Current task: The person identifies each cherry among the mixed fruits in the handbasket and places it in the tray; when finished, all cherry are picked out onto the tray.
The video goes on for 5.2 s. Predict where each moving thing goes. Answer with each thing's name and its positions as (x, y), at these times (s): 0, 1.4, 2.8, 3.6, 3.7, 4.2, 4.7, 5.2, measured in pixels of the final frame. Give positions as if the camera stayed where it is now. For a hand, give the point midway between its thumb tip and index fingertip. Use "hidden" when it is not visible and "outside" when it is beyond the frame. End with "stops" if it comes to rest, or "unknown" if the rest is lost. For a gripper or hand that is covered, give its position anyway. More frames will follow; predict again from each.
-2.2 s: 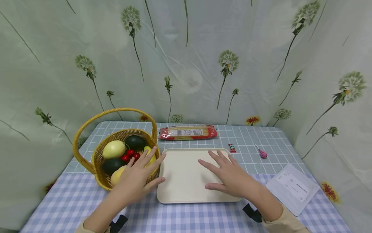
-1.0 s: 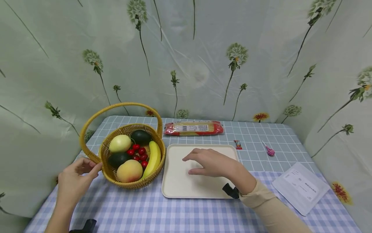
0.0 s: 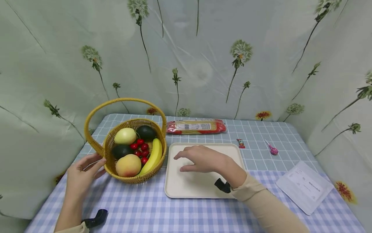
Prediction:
red cherry: (145, 147) (145, 147) hidden hidden hidden (145, 142) (163, 142) (179, 148)
right hand: (176, 166) (143, 148) (140, 152) (141, 152) (141, 150) (142, 146) (159, 147) (176, 151)

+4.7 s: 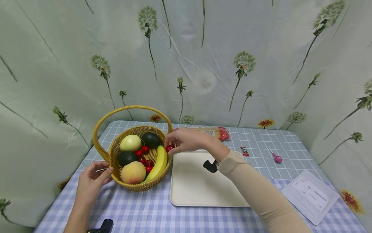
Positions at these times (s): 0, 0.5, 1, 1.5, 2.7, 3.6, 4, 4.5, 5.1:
red cherry: (170, 148) (185, 154) (185, 160) (182, 163) stops
right hand: (165, 153) (181, 158) (181, 163) (179, 167) (176, 163) (149, 154) (139, 151) stops

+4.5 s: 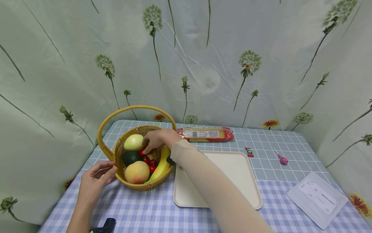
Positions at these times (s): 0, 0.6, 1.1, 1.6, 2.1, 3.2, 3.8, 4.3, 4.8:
red cherry: hidden hidden hidden hidden hidden (157, 149) (167, 149) (183, 147) (195, 156)
right hand: (140, 150) (141, 152) (143, 155) (148, 160) (147, 156) (151, 155) (163, 153) (179, 151) (192, 158)

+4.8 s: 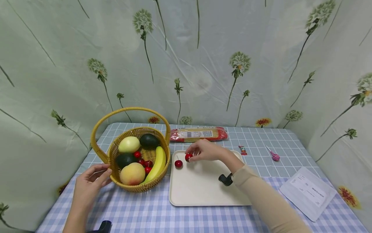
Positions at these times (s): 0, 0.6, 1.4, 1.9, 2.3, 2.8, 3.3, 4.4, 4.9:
right hand: (186, 159) (188, 164) (186, 162) (179, 153) (161, 155) (145, 160) (140, 157) (140, 162) (143, 164)

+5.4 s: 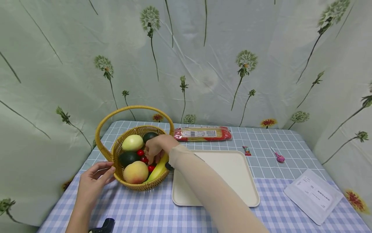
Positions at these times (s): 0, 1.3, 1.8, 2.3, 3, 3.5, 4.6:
red cherry: hidden (148, 148) (153, 148) (168, 148) (190, 151) (201, 156) (201, 161)
right hand: (147, 163) (142, 153) (148, 152) (163, 153) (186, 154) (198, 159) (198, 165)

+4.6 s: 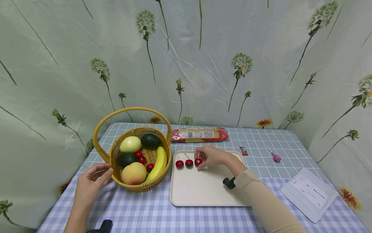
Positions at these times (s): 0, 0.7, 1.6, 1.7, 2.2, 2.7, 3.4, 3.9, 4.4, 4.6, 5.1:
right hand: (195, 166) (195, 163) (165, 158) (160, 159) (147, 161) (144, 167) (144, 170) (145, 172) (145, 172) (144, 171) (143, 167)

